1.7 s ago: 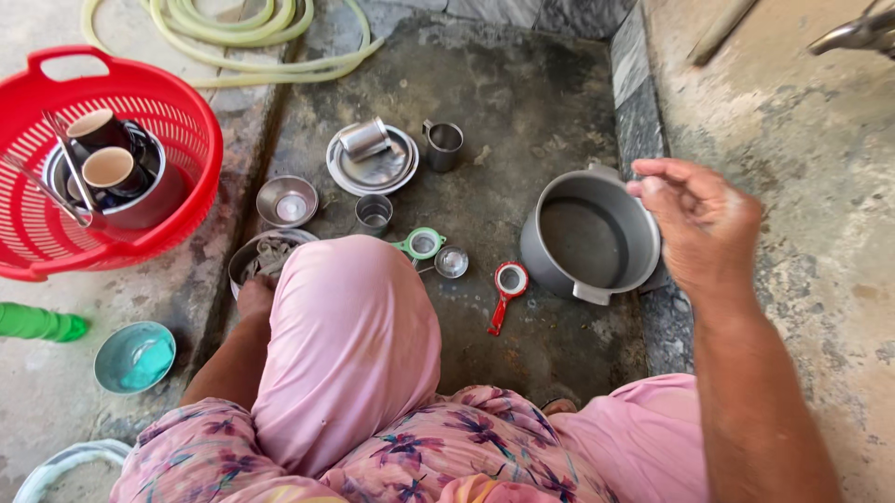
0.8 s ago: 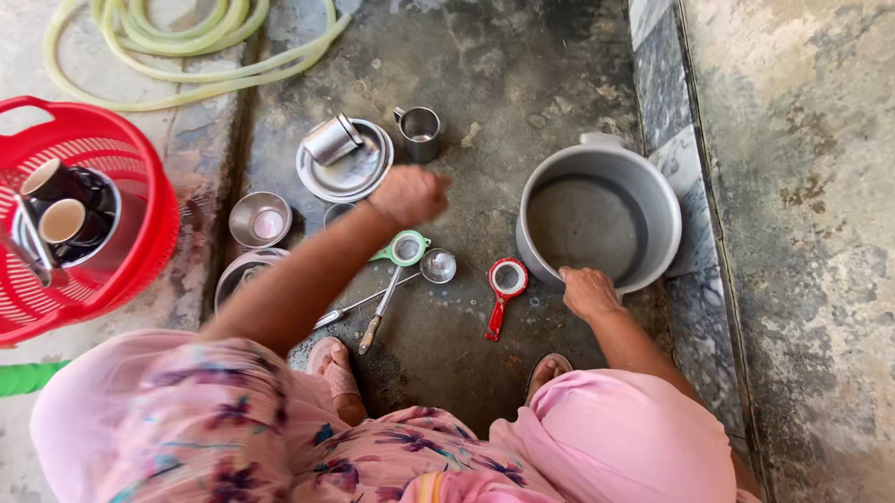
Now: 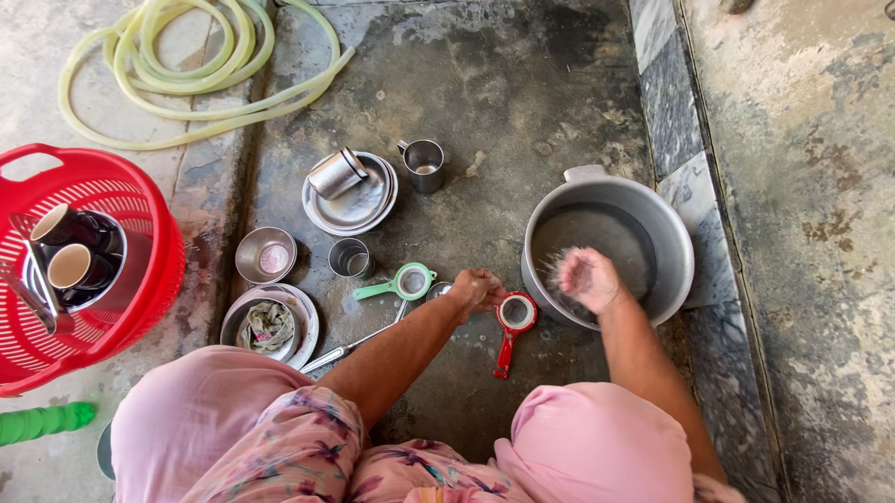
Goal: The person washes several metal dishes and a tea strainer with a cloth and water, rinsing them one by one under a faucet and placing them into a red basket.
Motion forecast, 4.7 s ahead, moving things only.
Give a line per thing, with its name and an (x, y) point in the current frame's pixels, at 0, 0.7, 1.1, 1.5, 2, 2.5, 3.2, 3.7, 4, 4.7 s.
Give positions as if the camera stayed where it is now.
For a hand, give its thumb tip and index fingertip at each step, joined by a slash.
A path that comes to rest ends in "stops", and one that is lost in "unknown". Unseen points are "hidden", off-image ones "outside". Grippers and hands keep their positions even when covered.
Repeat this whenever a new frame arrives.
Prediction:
red tea strainer: (515, 319) (511, 316) (497, 302) (492, 270) (513, 280) (484, 299) stops
green tea strainer: (406, 282) (406, 282) (406, 282) (406, 282) (406, 282) (413, 279) (488, 269) (481, 252) (477, 252) (504, 273)
small ladle with wooden handle: (401, 310) (401, 310) (401, 310) (401, 310) (401, 310) (401, 310) (401, 310) (401, 310) (401, 310) (420, 278)
left hand: (496, 281)/(498, 285) (500, 305)/(499, 293) (505, 287)/(502, 276) (483, 265)/(493, 249) (470, 242)/(468, 241) (393, 288)/(388, 275) (462, 281)/(459, 276) (473, 277)/(473, 273) (474, 269)/(482, 281) (416, 287)/(407, 278)
right hand: (573, 253)/(573, 263) (579, 271)/(584, 276) (566, 246)/(564, 242) (539, 254)/(538, 260) (532, 268)/(524, 256) (559, 247)/(566, 238) (547, 239)/(541, 235) (513, 271)/(505, 277) (595, 253)/(604, 249) (621, 248)/(620, 248)

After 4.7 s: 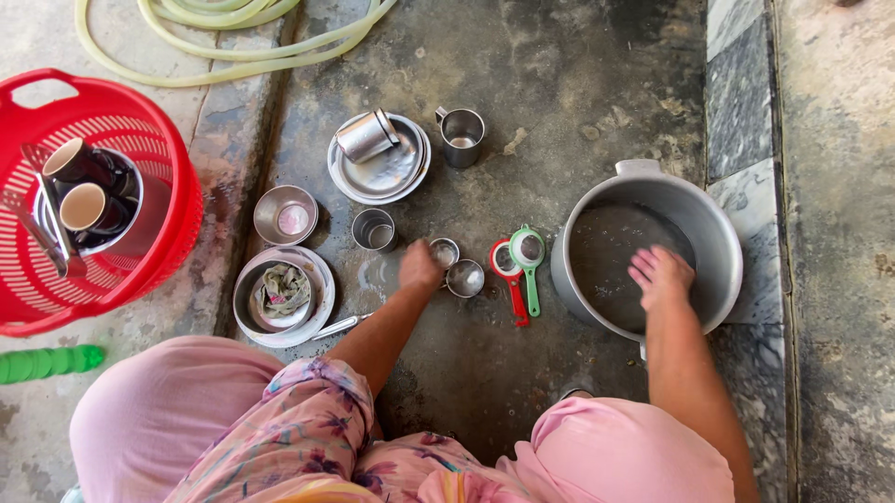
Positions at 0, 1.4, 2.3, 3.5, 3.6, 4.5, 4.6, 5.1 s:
red tea strainer: (509, 270) (509, 270) (509, 270) (509, 270) (509, 270) (509, 270) (509, 270) (503, 251)
small ladle with wooden handle: (442, 254) (509, 248) (451, 258) (494, 221) (496, 226) (463, 234) stops
long steel ladle: (464, 279) (464, 279) (464, 279) (516, 247) (523, 248) (528, 350) stops
left hand: (436, 262)/(427, 252) (491, 250)/(498, 257) (453, 288)/(446, 280) (504, 254)/(502, 251) (504, 256)/(501, 256) (468, 259)/(459, 241) (473, 263)/(465, 244) (488, 254)/(475, 250)
right hand: (655, 245)/(653, 245) (650, 256)/(667, 260) (612, 256)/(603, 261) (498, 260)/(523, 218) (507, 265)/(528, 232) (525, 317)/(528, 292) (511, 319)/(510, 290) (527, 281)/(526, 270)

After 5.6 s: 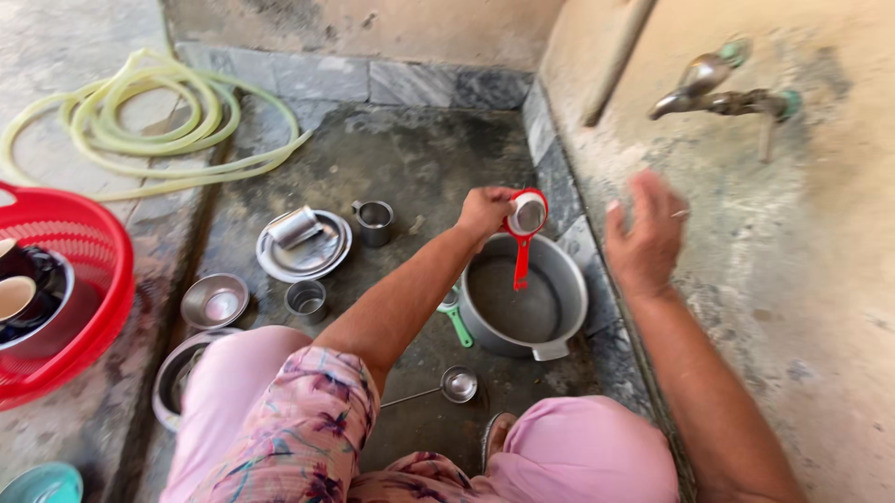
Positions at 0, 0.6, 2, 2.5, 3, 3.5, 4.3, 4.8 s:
red tea strainer: (526, 221) (590, 208) (593, 199) (585, 201) (583, 187) (588, 180) (572, 182) (571, 161)
metal tap valve lever: (766, 136) (772, 122) (765, 111) (775, 124) stops
left hand: (515, 205)/(523, 197) (568, 195)/(573, 188) (574, 196)/(580, 189) (571, 190)/(579, 183) (568, 195)/(572, 195) (572, 209)/(575, 216) (556, 197)/(551, 200) (565, 186)/(567, 191)
right hand: (616, 203)/(634, 177) (770, 162)/(787, 136) (773, 138)/(780, 118) (600, 185)/(597, 186) (597, 172)/(594, 172) (592, 162)/(597, 163) (587, 183)/(591, 164) (581, 177)/(585, 170)

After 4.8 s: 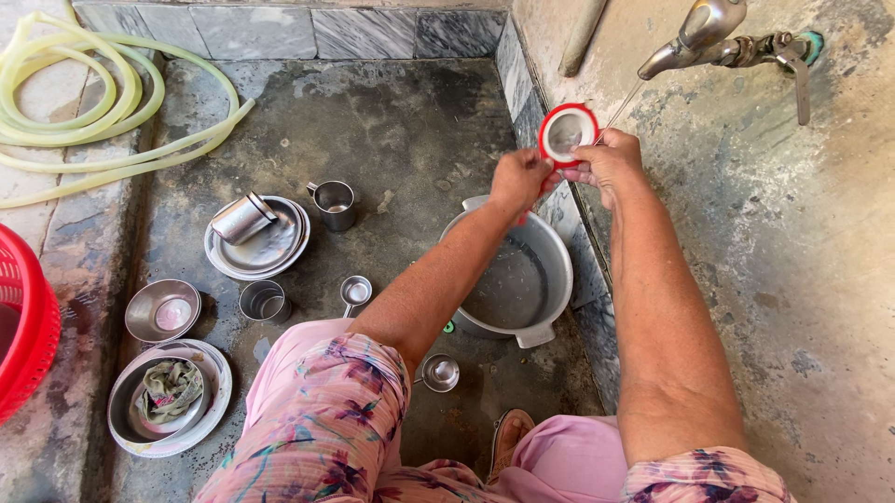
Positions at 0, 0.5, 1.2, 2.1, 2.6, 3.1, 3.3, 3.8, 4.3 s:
red tea strainer: (566, 137) (586, 185) (566, 152) (579, 163) (588, 152) (580, 126) (575, 123) (581, 148) (576, 177)
left hand: (555, 158)/(557, 163) (566, 189)/(566, 186) (550, 162)/(546, 167) (556, 163)/(568, 157) (556, 164)/(565, 166) (543, 160)/(543, 180) (558, 157)/(555, 187) (561, 158)/(561, 150) (556, 150)/(564, 146)
right hand: (572, 147)/(576, 139) (588, 169)/(588, 153) (591, 127)/(604, 130) (593, 139)/(586, 139) (588, 122)/(591, 119) (594, 116)/(586, 110) (595, 108)/(585, 111) (608, 125)/(595, 114) (586, 145)/(577, 138)

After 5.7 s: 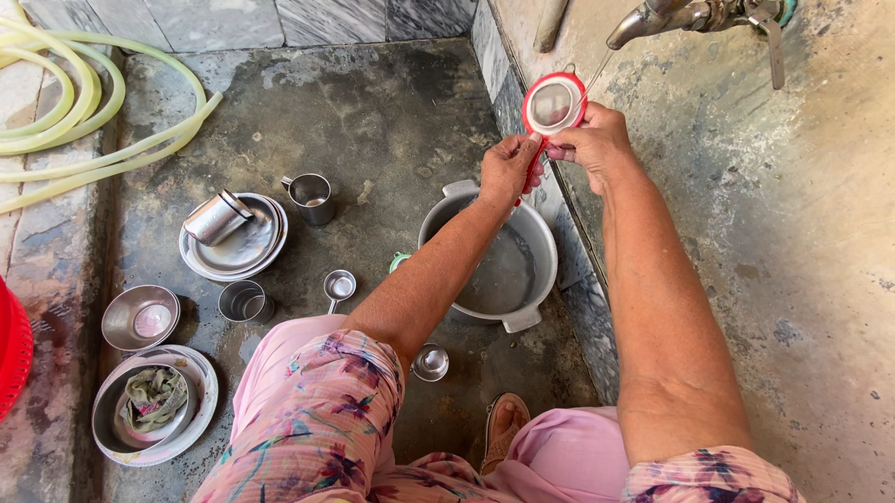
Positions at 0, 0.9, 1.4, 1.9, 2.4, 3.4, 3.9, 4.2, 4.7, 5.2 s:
red tea strainer: (552, 109) (567, 90) (560, 113) (528, 174) (535, 129) (546, 129) (569, 128) (560, 136) (543, 98) (557, 144)
left hand: (536, 138)/(541, 149) (526, 163)/(539, 183) (530, 142)/(545, 163) (500, 176)/(496, 163) (504, 135)/(498, 127) (546, 159)/(542, 160) (546, 161)/(554, 162) (532, 165)/(535, 164) (514, 153)/(519, 153) (520, 171)/(512, 193)
right hand: (553, 136)/(554, 115) (570, 112)/(569, 94) (586, 117)/(584, 104) (544, 159)/(546, 132) (549, 138)/(556, 127) (563, 118)/(561, 95) (572, 94)/(570, 84) (575, 101)/(574, 103) (574, 96)/(564, 103) (573, 117)/(567, 119)

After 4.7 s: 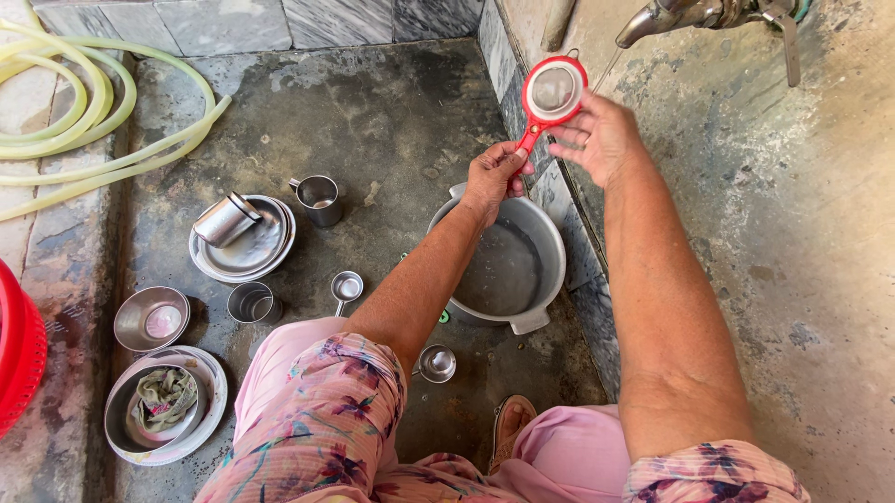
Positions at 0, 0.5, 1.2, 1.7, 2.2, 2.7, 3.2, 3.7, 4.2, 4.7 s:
red tea strainer: (551, 95) (565, 141) (548, 130) (539, 148) (558, 112) (554, 151) (557, 126) (548, 145) (548, 160) (566, 128)
left hand: (521, 150)/(527, 150) (528, 169)/(519, 191) (522, 150)/(519, 158) (503, 139)/(508, 139) (525, 138)/(522, 134) (537, 155)/(534, 154) (554, 154)/(552, 148) (523, 152)/(519, 144) (525, 161)/(520, 151) (545, 167)/(552, 134)
right hand: (583, 92)/(572, 99) (581, 114)/(575, 115) (575, 112)/(570, 100) (550, 160)/(552, 148) (554, 130)/(558, 120) (562, 147)/(555, 123) (570, 125)/(573, 94) (562, 149)/(583, 123) (552, 154)/(550, 135) (584, 105)/(589, 99)

